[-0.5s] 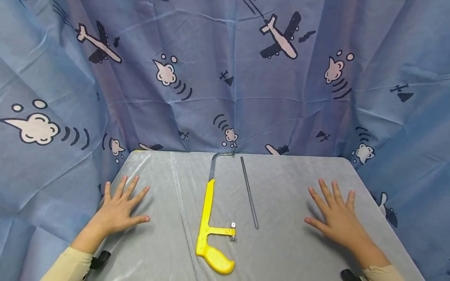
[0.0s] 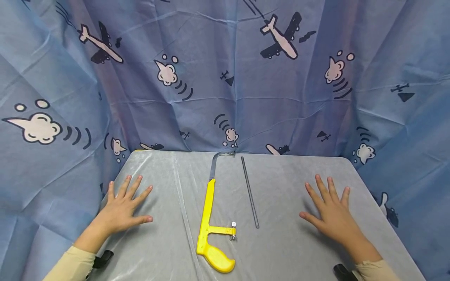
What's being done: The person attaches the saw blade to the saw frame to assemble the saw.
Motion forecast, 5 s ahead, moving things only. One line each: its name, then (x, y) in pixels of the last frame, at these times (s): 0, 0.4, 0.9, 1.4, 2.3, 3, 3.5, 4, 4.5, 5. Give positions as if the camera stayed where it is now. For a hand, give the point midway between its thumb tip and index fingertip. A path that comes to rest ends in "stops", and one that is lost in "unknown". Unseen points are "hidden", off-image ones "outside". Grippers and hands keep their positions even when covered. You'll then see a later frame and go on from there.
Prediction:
right hand: (310, 198) (308, 195) (295, 194) (282, 191) (270, 188) (261, 188) (258, 191) (258, 195) stops

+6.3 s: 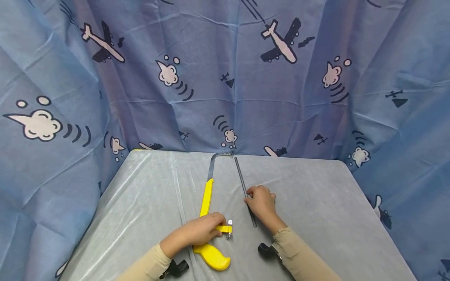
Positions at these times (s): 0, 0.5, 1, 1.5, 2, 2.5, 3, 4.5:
thin metal saw blade: (245, 191) (244, 192) (243, 193) (242, 192) (237, 189) stops
right hand: (253, 195) (252, 195) (252, 196) (248, 193) (244, 190) stops

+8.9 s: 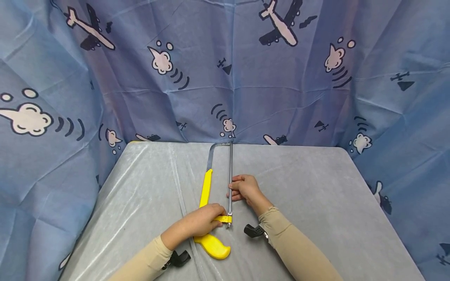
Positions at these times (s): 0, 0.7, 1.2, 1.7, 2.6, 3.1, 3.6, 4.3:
right hand: (237, 182) (237, 183) (238, 183) (240, 189) (238, 227) stops

